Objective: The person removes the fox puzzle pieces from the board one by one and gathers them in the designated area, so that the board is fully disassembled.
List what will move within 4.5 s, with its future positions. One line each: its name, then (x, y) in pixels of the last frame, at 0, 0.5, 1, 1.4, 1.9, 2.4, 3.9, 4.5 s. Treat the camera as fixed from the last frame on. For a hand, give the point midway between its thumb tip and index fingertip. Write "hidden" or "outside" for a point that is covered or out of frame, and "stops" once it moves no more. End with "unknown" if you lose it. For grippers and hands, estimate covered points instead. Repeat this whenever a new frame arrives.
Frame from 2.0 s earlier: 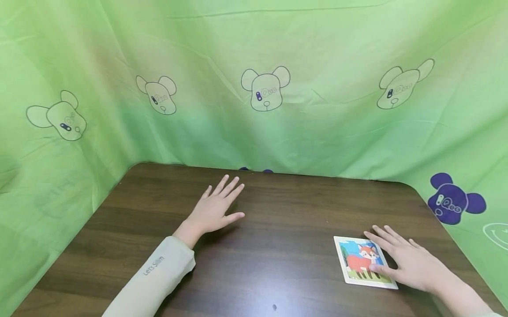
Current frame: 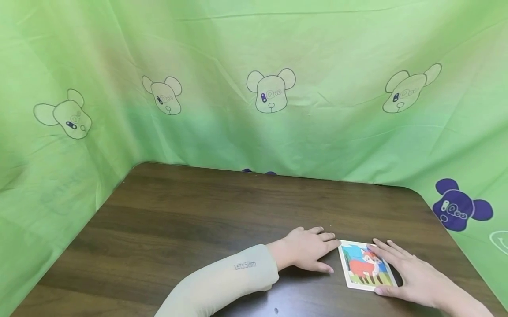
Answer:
wooden fox puzzle board: (367, 266) (363, 265) (358, 263) (355, 263) (344, 259) (328, 260) (295, 256) (283, 259)
right hand: (382, 266) (378, 265) (374, 264) (374, 266) (363, 261) (353, 264) (319, 260) (309, 263)

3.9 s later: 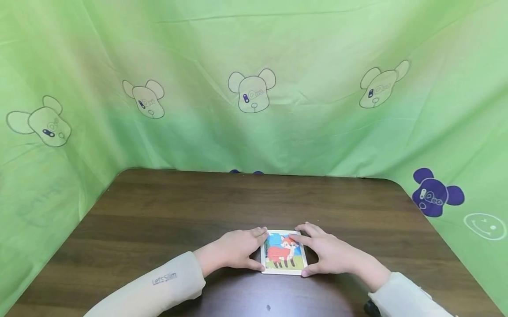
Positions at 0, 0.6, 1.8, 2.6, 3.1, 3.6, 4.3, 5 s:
wooden fox puzzle board: (284, 252) (273, 255) (266, 258) stops
sky and treetop corner piece: (273, 239) (273, 239) (273, 239) (273, 239) (273, 239) (256, 240) stops
left hand: (281, 250) (270, 254) (260, 254) stops
right hand: (307, 254) (297, 257) (284, 243) (267, 248) (267, 248) (266, 246) (265, 243) (262, 239)

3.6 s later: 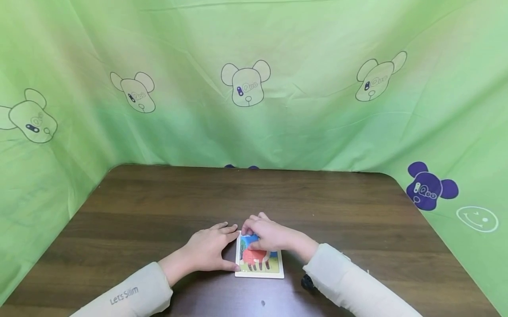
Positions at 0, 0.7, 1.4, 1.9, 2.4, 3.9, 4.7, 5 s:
sky and treetop corner piece: (248, 240) (248, 239) (247, 239) (252, 238) (266, 234) (295, 234) stops
right hand: (261, 242) (261, 240) (257, 236) (264, 235) (278, 231) (306, 229) (284, 227) (271, 235)

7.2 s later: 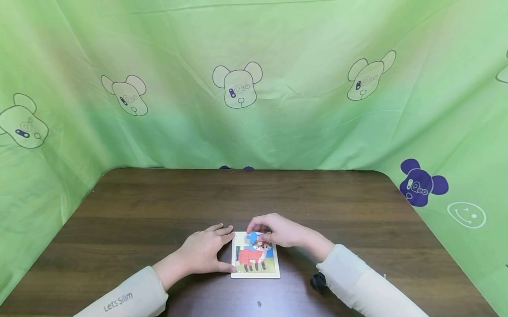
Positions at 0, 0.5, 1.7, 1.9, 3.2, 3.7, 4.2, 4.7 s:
sky and fox ear edge piece: (254, 237) (264, 237) (300, 235) (306, 232) (309, 235) stops
right hand: (267, 237) (276, 237) (313, 233) (318, 231) (323, 230) (306, 227) (278, 238) (276, 245)

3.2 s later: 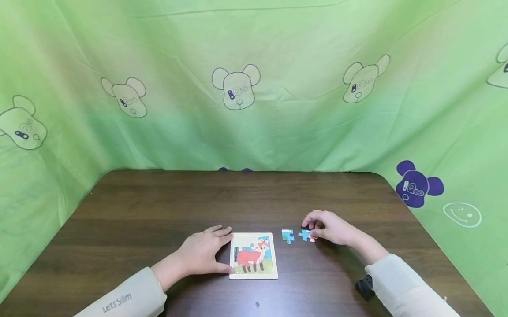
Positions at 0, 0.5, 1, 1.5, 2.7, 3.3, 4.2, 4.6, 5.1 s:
fox head corner piece: (264, 242) (264, 242) (264, 242) (263, 240) (262, 239) (261, 241) (279, 231) (293, 220) (310, 218)
right hand: (320, 230) (303, 227) (275, 238) (274, 245) (273, 237) (274, 239) (291, 229) (305, 217) (322, 215)

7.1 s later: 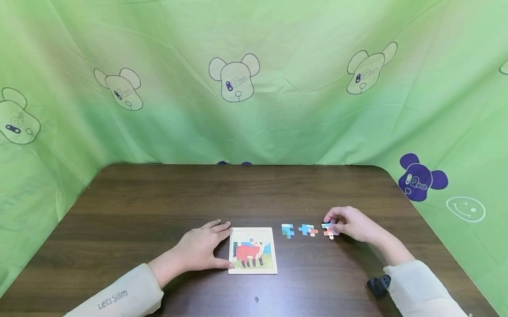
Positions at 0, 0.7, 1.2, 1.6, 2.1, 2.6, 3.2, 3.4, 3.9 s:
right hand: (341, 227) (335, 221) (300, 222) (275, 228) (259, 241) (259, 246) stops

